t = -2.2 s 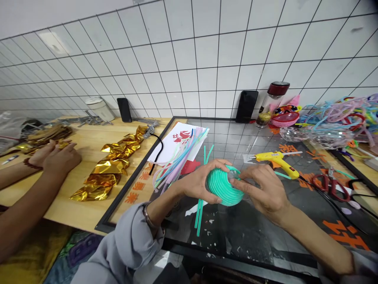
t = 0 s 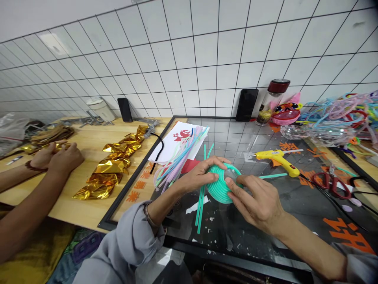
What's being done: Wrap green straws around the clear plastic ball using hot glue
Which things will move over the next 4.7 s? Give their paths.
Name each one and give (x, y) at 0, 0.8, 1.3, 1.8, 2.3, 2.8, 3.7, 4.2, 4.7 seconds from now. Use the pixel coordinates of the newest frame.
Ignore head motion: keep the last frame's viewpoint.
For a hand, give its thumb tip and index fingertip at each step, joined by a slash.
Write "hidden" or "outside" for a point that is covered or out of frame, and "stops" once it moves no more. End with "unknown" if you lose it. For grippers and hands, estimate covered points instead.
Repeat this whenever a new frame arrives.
clear plastic ball wrapped in green straws: (223, 184) (223, 183) (224, 183) (223, 177) (221, 171) (220, 171) (223, 175) (220, 172) (220, 169)
yellow hot glue gun: (276, 159) (276, 159) (276, 159) (276, 159) (276, 159) (276, 159) (276, 159) (274, 156) (276, 147)
long green straw: (266, 177) (266, 177) (270, 179) (243, 185) (213, 216) (222, 220) (226, 223) (225, 222) (229, 220)
left hand: (222, 179)/(225, 172) (224, 211)/(227, 171) (225, 207)/(227, 172) (226, 196)/(223, 165) (223, 187)/(217, 159) (222, 188)/(216, 160) (223, 194)/(222, 165) (223, 189)/(218, 161) (224, 182)/(216, 157)
right hand: (233, 191)/(226, 182) (232, 192)/(229, 181) (233, 194)/(229, 181) (249, 185)/(239, 169) (242, 252)/(211, 222) (236, 211)/(221, 204) (250, 161)/(242, 154) (267, 159)/(280, 165) (272, 154)/(278, 154)

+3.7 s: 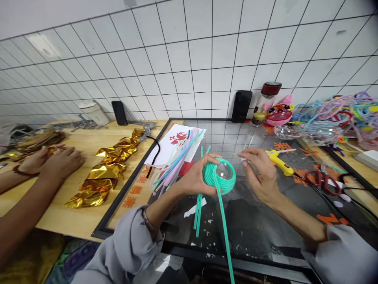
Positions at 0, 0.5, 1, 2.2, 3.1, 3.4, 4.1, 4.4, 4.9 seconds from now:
yellow hot glue gun: (276, 159) (269, 156) (270, 147) (251, 157) (253, 159) (253, 159) (253, 158) stops
long green straw: (224, 225) (223, 224) (228, 221) (234, 224) (231, 228) stops
left hand: (220, 196)/(219, 166) (220, 190)/(215, 162) (221, 184)/(213, 158) (224, 192)/(219, 163) (220, 192)/(215, 163) stops
right hand: (246, 161)/(238, 155) (262, 159)/(275, 165) (267, 154)/(273, 154) (248, 166)/(257, 161) (251, 167)/(255, 163) (250, 167)/(254, 162) (251, 167)/(254, 162) (252, 167)/(256, 160) (254, 167)/(257, 159)

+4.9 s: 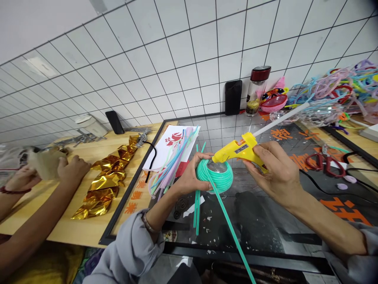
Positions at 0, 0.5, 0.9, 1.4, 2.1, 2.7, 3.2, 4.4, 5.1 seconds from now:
yellow hot glue gun: (241, 150) (240, 150) (241, 151) (242, 150) (242, 149) (242, 149) (242, 149) (263, 146) (263, 149)
long green straw: (229, 223) (228, 222) (228, 222) (230, 223) (228, 218) (228, 218) (228, 218) (229, 223) (270, 243)
right hand: (246, 160)/(246, 151) (247, 160)/(246, 151) (248, 160)/(248, 153) (249, 159)/(248, 152) (251, 158)/(247, 151) (249, 159)/(246, 152) (245, 160)/(247, 154) (258, 148)/(264, 143) (230, 186)/(211, 175)

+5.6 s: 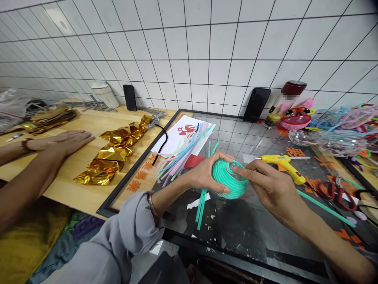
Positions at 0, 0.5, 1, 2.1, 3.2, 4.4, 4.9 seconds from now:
long green straw: (310, 200) (303, 185) (307, 185) (311, 191) (308, 192) (297, 201) (281, 175)
left hand: (230, 196)/(232, 164) (230, 198)/(231, 165) (230, 199)/(231, 166) (228, 164)/(230, 167) (228, 169)/(227, 164) stops
right hand: (251, 176)/(234, 171) (255, 177)/(232, 173) (252, 175)/(232, 173) (246, 178)/(229, 174) (249, 179)/(230, 174) (245, 179)/(233, 179) (251, 181)/(233, 181)

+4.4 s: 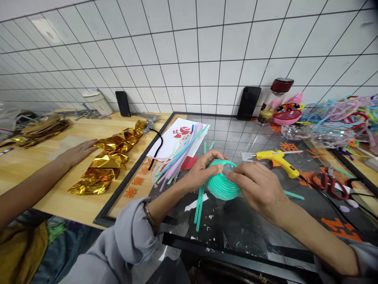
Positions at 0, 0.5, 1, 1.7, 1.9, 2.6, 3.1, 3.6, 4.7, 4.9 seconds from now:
long green straw: (288, 194) (273, 171) (264, 169) (285, 188) (291, 194) (263, 187) (248, 184) (284, 186) (266, 170) (267, 169)
right hand: (239, 177)/(228, 177) (245, 178)/(227, 179) (235, 184)/(226, 182) (230, 181)/(226, 182) (230, 181)/(225, 181) (230, 182)/(224, 169) (233, 179)/(226, 176) (243, 179)/(228, 180) (234, 180)/(228, 185) (233, 179)/(229, 186)

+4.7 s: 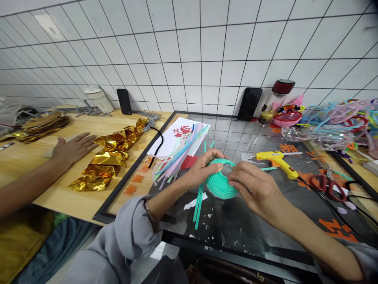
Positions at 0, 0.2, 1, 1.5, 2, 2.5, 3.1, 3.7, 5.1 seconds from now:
left hand: (224, 165)/(223, 160) (223, 166)/(223, 160) (224, 166)/(224, 160) (220, 161)/(223, 161) (222, 166)/(224, 161) (222, 168)/(222, 160) (225, 167)/(222, 162) (220, 199)/(226, 164) (227, 199)/(231, 166)
right hand: (234, 179)/(228, 184) (233, 179)/(229, 185) (233, 182)/(229, 185) (232, 182)/(226, 182) (232, 182)/(224, 160) (231, 182)/(219, 167) (235, 181)/(219, 179) (231, 181)/(222, 158) (242, 176)/(232, 171)

